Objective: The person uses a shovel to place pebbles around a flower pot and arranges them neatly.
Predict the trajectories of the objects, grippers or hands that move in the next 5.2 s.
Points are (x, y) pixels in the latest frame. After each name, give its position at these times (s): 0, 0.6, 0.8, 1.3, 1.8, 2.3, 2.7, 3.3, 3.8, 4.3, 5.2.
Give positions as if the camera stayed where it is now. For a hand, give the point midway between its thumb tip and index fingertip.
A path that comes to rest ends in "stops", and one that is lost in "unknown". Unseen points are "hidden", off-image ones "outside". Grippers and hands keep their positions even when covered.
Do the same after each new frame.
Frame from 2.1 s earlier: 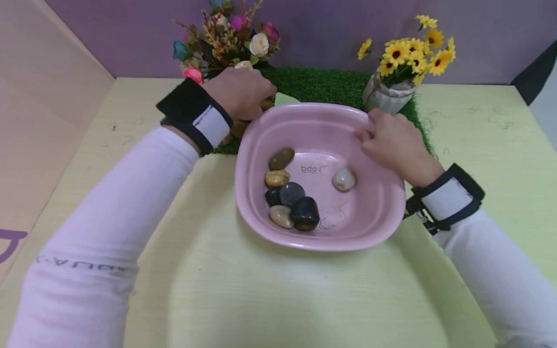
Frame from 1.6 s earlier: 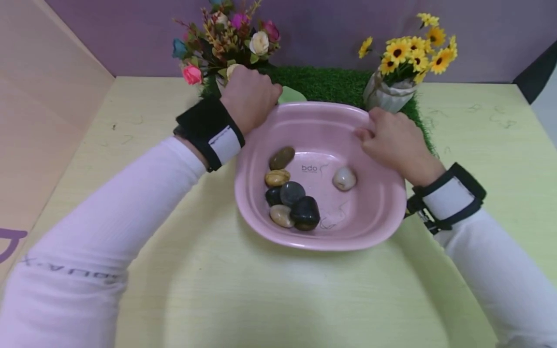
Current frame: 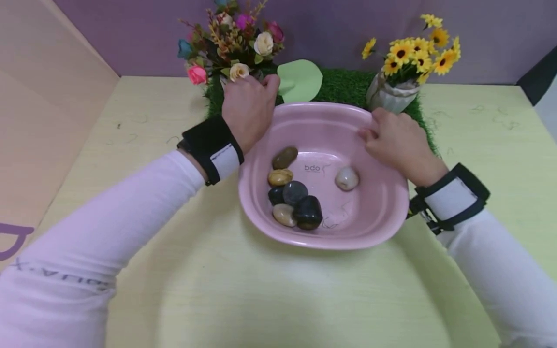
green shovel with wooden handle: (298, 81) (298, 73) (314, 62) (327, 75) (303, 124) (295, 132) (289, 137) (285, 153) (294, 178) (298, 182) (298, 187)
yellow speckled pebble: (280, 177) (280, 177) (280, 177) (280, 177) (280, 177) (280, 177) (280, 177) (279, 180) (276, 195) stops
smooth black pebble: (276, 195) (276, 195) (276, 195) (276, 195) (276, 195) (276, 195) (276, 195) (276, 195) (285, 210) (284, 210) (289, 212)
large angular black pebble: (308, 213) (308, 213) (308, 213) (308, 213) (308, 213) (308, 213) (308, 213) (308, 213) (327, 222) (338, 220) (346, 214)
beige pebble: (284, 215) (284, 215) (284, 215) (284, 215) (284, 215) (284, 215) (284, 215) (284, 215) (296, 223) (296, 224) (301, 223)
oblong brown pebble: (285, 158) (285, 158) (285, 158) (285, 158) (285, 158) (285, 158) (287, 162) (300, 175) (320, 198) (325, 199) (320, 184)
round gray pebble: (295, 192) (295, 192) (295, 192) (295, 192) (295, 192) (295, 192) (295, 192) (295, 192) (309, 210) (310, 213) (320, 208)
left hand: (266, 90) (269, 88) (275, 81) (276, 86) (278, 112) (267, 129) (258, 114) (267, 127) (274, 161) (282, 164) (285, 168)

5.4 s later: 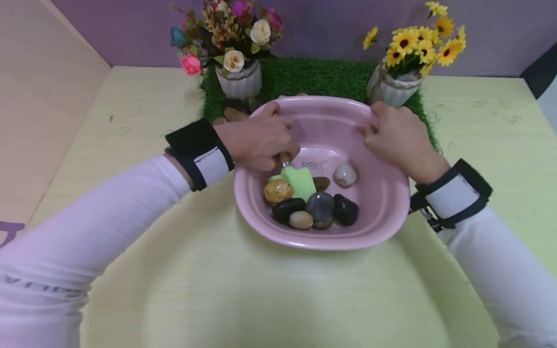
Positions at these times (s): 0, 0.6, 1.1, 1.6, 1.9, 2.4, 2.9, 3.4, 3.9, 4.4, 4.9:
green shovel with wooden handle: (297, 183) (300, 187) (301, 191) (307, 191) (310, 194) (312, 194) (327, 192) (338, 189) (344, 190) (347, 176) (343, 152)
yellow speckled pebble: (278, 191) (285, 190) (304, 193) (310, 195) (313, 198) (315, 199) (331, 193) (342, 190) (348, 188) (351, 174) (347, 149)
smooth black pebble: (288, 209) (293, 211) (314, 216) (318, 217) (324, 219) (326, 219) (346, 216) (365, 206) (374, 203) (380, 185) (378, 156)
large angular black pebble: (346, 210) (344, 207) (346, 196) (345, 191) stops
beige pebble: (301, 220) (311, 218) (337, 213) (342, 212) stops
round gray pebble: (320, 206) (299, 208) (281, 209) stops
left hand: (285, 164) (282, 161) (282, 161) (294, 171) (294, 175) (297, 175) (303, 173) (303, 180) (307, 185) (308, 178) (305, 157)

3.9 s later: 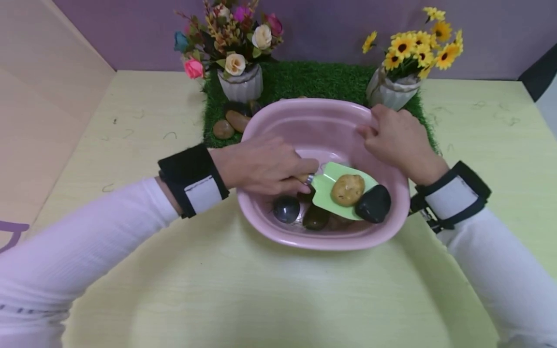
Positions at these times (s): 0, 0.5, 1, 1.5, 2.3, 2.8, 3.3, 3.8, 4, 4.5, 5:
green shovel with wooden handle: (344, 190) (346, 177) (343, 154) (332, 124) (315, 93) (309, 69) (301, 64) (300, 74) (298, 79) (293, 89) (292, 93)
yellow speckled pebble: (348, 189) (351, 175) (346, 151) (335, 121) (319, 89) (313, 68) (304, 61) (304, 71) (303, 78) (299, 92) (297, 95)
smooth black pebble: (373, 203) (379, 186) (377, 157) (367, 121) (351, 88) (342, 63) (330, 57) (327, 67) (325, 74) (320, 90) (318, 94)
left hand: (307, 186) (308, 179) (305, 159) (295, 135) (274, 108) (272, 89) (267, 83) (270, 88) (273, 90) (273, 102) (274, 107)

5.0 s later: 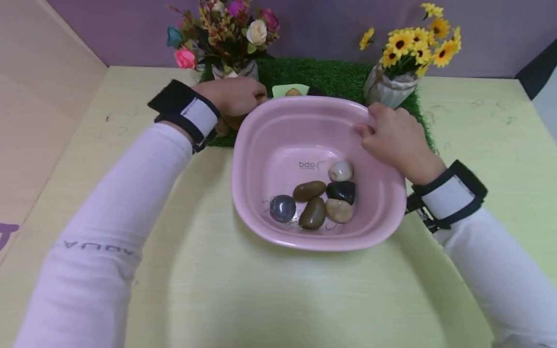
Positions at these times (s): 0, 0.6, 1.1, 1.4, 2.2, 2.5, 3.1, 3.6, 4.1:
green shovel with wooden handle: (288, 91) (286, 94) (287, 92) (287, 92) (294, 88) (302, 87) (311, 85) (311, 75) (317, 54)
left hand: (270, 105) (266, 106) (263, 106) (267, 104) (274, 94) (279, 88) (287, 81) (283, 74) (280, 75)

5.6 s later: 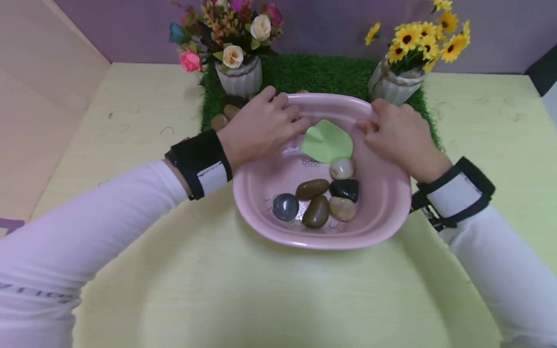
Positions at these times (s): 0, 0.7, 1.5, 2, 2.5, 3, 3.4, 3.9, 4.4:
green shovel with wooden handle: (326, 143) (329, 164) (328, 182) (336, 181) (330, 190) (341, 174) (344, 175) (339, 187) (327, 199)
large angular black pebble: (345, 189) (347, 199) (348, 205) (357, 207) (353, 209) (371, 187) (374, 188) (343, 215) (310, 215)
white pebble: (342, 168) (347, 181) (348, 186) (355, 186) (339, 184) (349, 164) (352, 166) (331, 188) (329, 199)
beige pebble: (342, 209) (339, 213) (332, 222) (336, 221) stops
oblong brown pebble: (312, 189) (310, 189) (295, 199) stops
left hand: (307, 127) (303, 146) (297, 167) (296, 161) (299, 171) (308, 158) (310, 155) (305, 172) (297, 178)

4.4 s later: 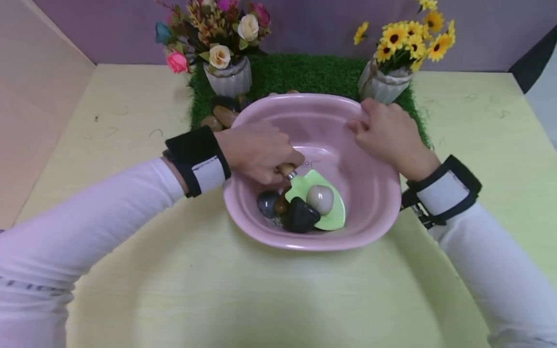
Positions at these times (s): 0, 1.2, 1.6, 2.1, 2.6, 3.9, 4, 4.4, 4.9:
green shovel with wooden handle: (318, 199) (325, 184) (315, 191) (312, 195) (319, 192) (334, 162) (335, 155) (333, 123) (331, 94)
large angular black pebble: (300, 216) (275, 205) stops
white pebble: (320, 199) (339, 201) (335, 210) (338, 211) (349, 205) (366, 169) (368, 161) (369, 126) (367, 91)
beige pebble: (327, 221) (327, 221) (316, 219) (316, 216) (325, 211) (332, 164) (332, 158) (332, 126) (331, 95)
left hand: (288, 178) (294, 169) (288, 173) (287, 173) (291, 170) (286, 139) (285, 133) (283, 107) (273, 84)

